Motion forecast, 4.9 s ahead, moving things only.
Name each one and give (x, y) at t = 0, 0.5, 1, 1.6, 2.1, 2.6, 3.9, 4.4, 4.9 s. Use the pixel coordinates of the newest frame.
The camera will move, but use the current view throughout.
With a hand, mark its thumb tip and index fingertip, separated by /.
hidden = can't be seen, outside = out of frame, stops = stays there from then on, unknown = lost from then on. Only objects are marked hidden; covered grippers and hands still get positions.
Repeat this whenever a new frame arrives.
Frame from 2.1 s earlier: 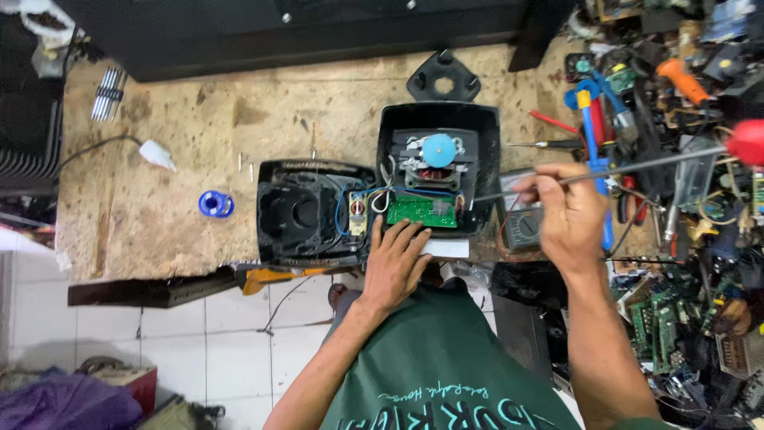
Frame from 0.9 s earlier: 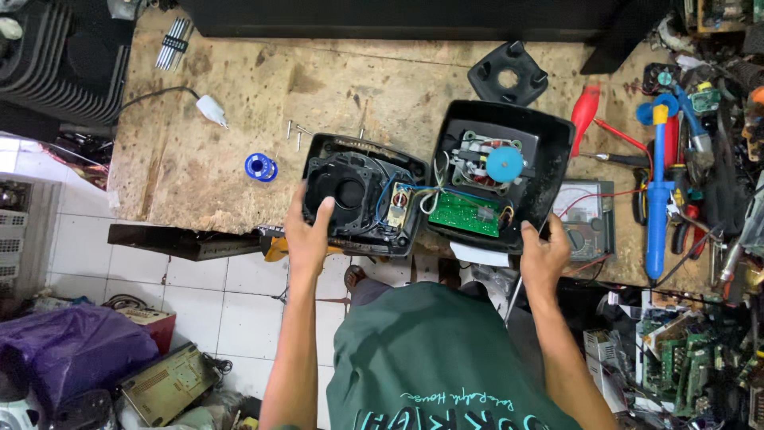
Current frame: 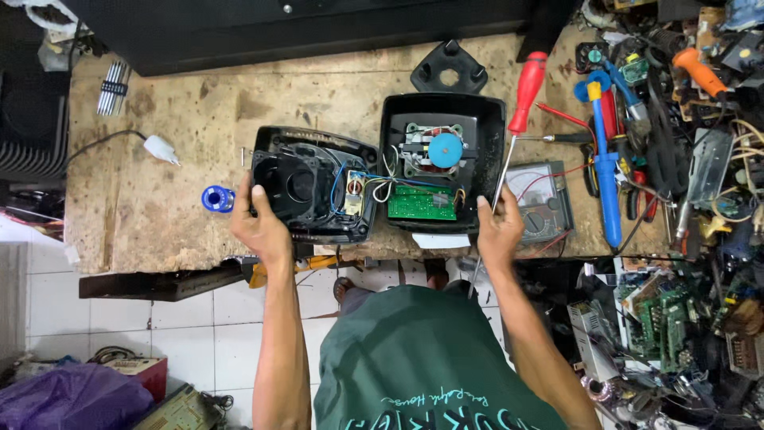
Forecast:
long screwdriver with red handle: (506, 164) (596, 168) (573, 179) (573, 179) (573, 179) (573, 179) (682, 159) (711, 277) (664, 251)
black appliance housing with motor and green circuit board: (439, 162) (436, 153) (433, 153) (436, 161) (443, 160) (447, 160) (444, 165) (418, 142) (420, 139)
black appliance base cover with small beige board: (313, 185) (312, 185) (310, 187) (307, 197) (317, 200) (308, 208) stops
left hand: (258, 187)/(250, 173) (255, 186)/(249, 173) (254, 191)/(250, 177) (250, 202)/(245, 188) (283, 153)/(274, 134) (388, 125)/(380, 101) (387, 125)/(376, 102) (362, 117)/(354, 95) (364, 118)/(355, 97)
right hand: (484, 200)/(497, 183) (590, 206)/(600, 189) (485, 137)/(493, 136) (471, 170)/(483, 137) (475, 173)/(485, 141) (473, 182)/(484, 150) (670, 167)/(668, 157) outside (751, 270)/(745, 233)

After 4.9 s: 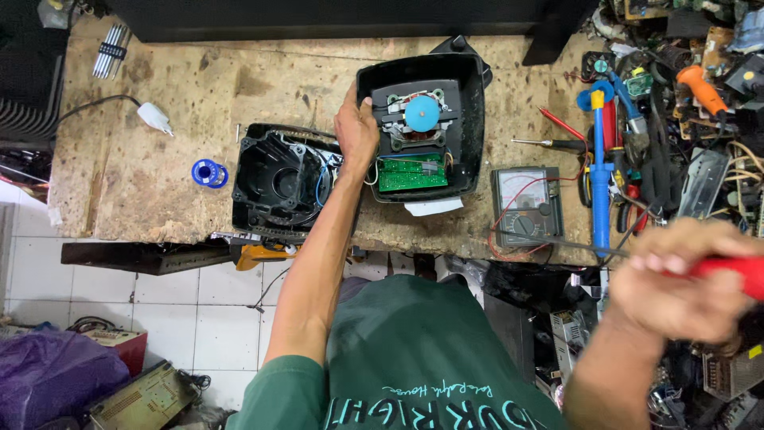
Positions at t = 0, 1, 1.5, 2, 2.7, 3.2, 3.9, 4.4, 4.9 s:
long screwdriver with red handle: (651, 257) (605, 247) (603, 254) (602, 254) (593, 263) (588, 264) stops
black appliance housing with motor and green circuit board: (420, 128) (424, 130) (432, 137) (437, 148) (440, 154) stops
left hand: (366, 101)/(359, 79) (406, 183)/(392, 201) (418, 200)/(409, 203) (415, 210)/(410, 212) (412, 212)/(392, 229) (414, 213)/(405, 217) (414, 212)/(403, 216) (414, 213)/(402, 221) (414, 214)/(410, 217)
right hand: (734, 281)/(732, 244) (705, 268)/(672, 252) (704, 282)/(683, 262) (691, 293)/(661, 258) (673, 303)/(707, 269) (666, 305)/(712, 283) (662, 307)/(708, 285) (665, 306)/(722, 295) (662, 304)/(704, 280)

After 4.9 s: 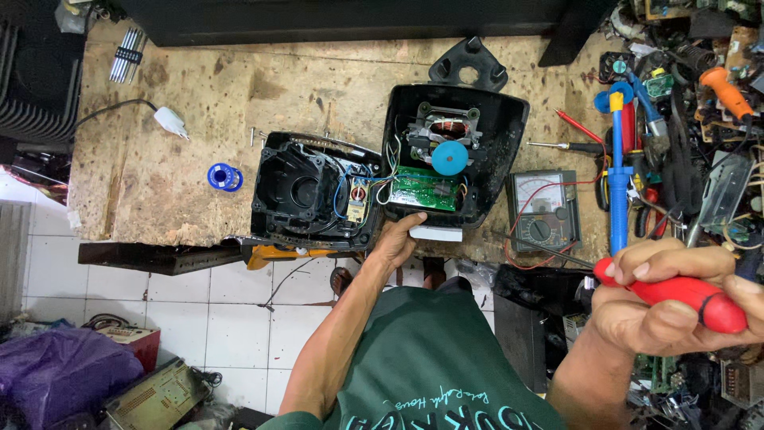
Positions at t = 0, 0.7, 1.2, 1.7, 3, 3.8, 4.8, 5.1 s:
long screwdriver with red handle: (603, 270) (604, 269) (597, 266) (599, 266) (598, 260) (602, 260) (654, 235) (650, 164)
black appliance housing with motor and green circuit board: (452, 155) (452, 154) (453, 153) (454, 155) (454, 141) (450, 139) (447, 138) (445, 143)
left hand: (425, 215)/(421, 218) (425, 215)/(419, 218) (425, 215)/(419, 217) (425, 215)/(422, 217) (429, 206)/(426, 209) (429, 202)/(423, 206) (432, 201)/(427, 199) (423, 207)/(416, 202)
right hand: (685, 314)/(729, 290) (685, 315)/(730, 287) (674, 311)/(719, 283) (676, 311)/(737, 288) (674, 298)/(648, 270) (681, 287)/(717, 265) (583, 214)/(566, 209) (635, 193)/(632, 190)

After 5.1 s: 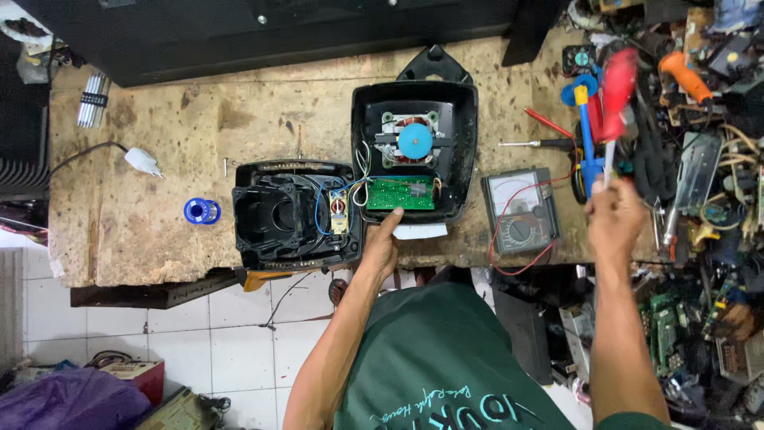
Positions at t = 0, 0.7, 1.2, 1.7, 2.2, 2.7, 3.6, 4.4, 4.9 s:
long screwdriver with red handle: (610, 155) (599, 171) (614, 149) stops
black appliance housing with motor and green circuit board: (414, 152) (410, 150) (408, 150) (411, 150) (413, 150) (418, 147) (420, 150) (444, 145) (426, 153)
red multimeter probe: (549, 123) (549, 123) (549, 123) (576, 108) (546, 115) (505, 158) stops
small screwdriver with black and yellow handle: (541, 143) (541, 143) (541, 143) (568, 101) (551, 110) stops
left hand: (399, 217)/(393, 212) (397, 219)/(393, 219) (393, 219)/(389, 216) (391, 222)/(388, 220) (398, 206)/(373, 234) (402, 242)/(399, 230) (302, 346)/(299, 359) unknown
right hand: (598, 186)/(595, 183) (599, 192)/(602, 180) (560, 150)/(563, 128) (580, 126)/(588, 108) (555, 131)/(561, 120) (454, 174)/(465, 163) (446, 190)/(453, 174) (467, 183)/(473, 168) (445, 194)/(454, 181)

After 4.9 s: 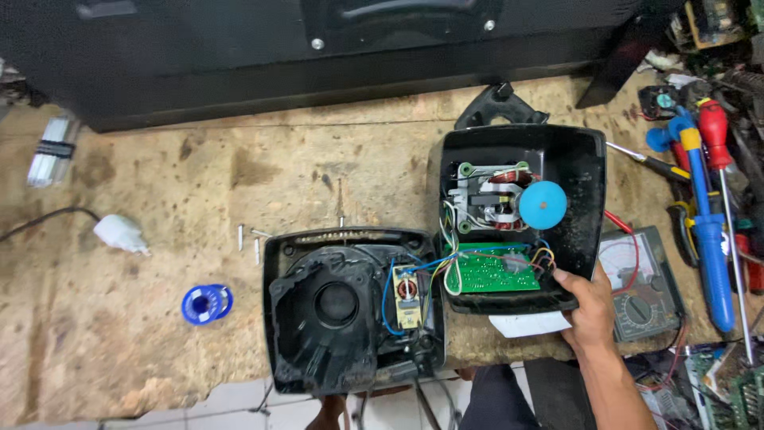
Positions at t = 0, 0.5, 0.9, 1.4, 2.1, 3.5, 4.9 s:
black appliance housing with motor and green circuit board: (518, 217) (519, 242) (514, 245) (522, 232) (538, 258) (535, 298) (611, 346)
red multimeter probe: (617, 222) (617, 222) (617, 222) (617, 222) (617, 222) (617, 222) (552, 351)
right hand: (555, 273)/(561, 255) (565, 291)/(569, 259) (555, 266)/(552, 245) (557, 274)/(566, 241) (568, 295)/(589, 259) (575, 303)/(608, 268) outside

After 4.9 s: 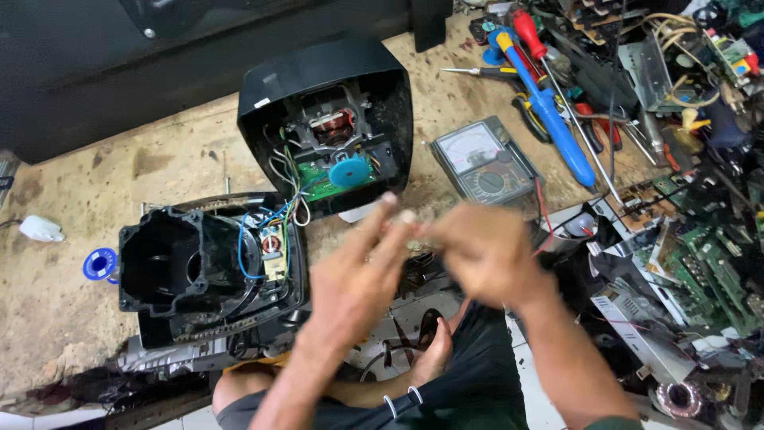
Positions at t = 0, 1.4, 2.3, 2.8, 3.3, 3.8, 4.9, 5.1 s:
black appliance housing with motor and green circuit board: (328, 125) (331, 128) (337, 128) (329, 126) (329, 126) (331, 129) (341, 134) (338, 133)
red multimeter probe: (418, 229) (364, 220) (362, 220) (357, 221) (357, 222) (358, 221) (360, 207) (358, 207)
black multimeter probe: hidden (540, 390) (391, 229) (447, 221) (501, 213) (516, 171) (379, 229) (382, 228)
left hand: (394, 241)/(399, 218) (358, 226)/(355, 203) (365, 210)/(363, 189) (363, 211)/(365, 191) (356, 213)/(358, 193) (357, 213)/(358, 190) (353, 208)/(354, 187) (354, 206)/(355, 186)
right hand: (446, 233)/(428, 229) (560, 353)/(555, 374) (408, 239)/(409, 236) (442, 229)/(428, 220) (509, 217)/(508, 203) (550, 180)/(562, 185) (370, 220)/(366, 209) (372, 218)/(368, 207)

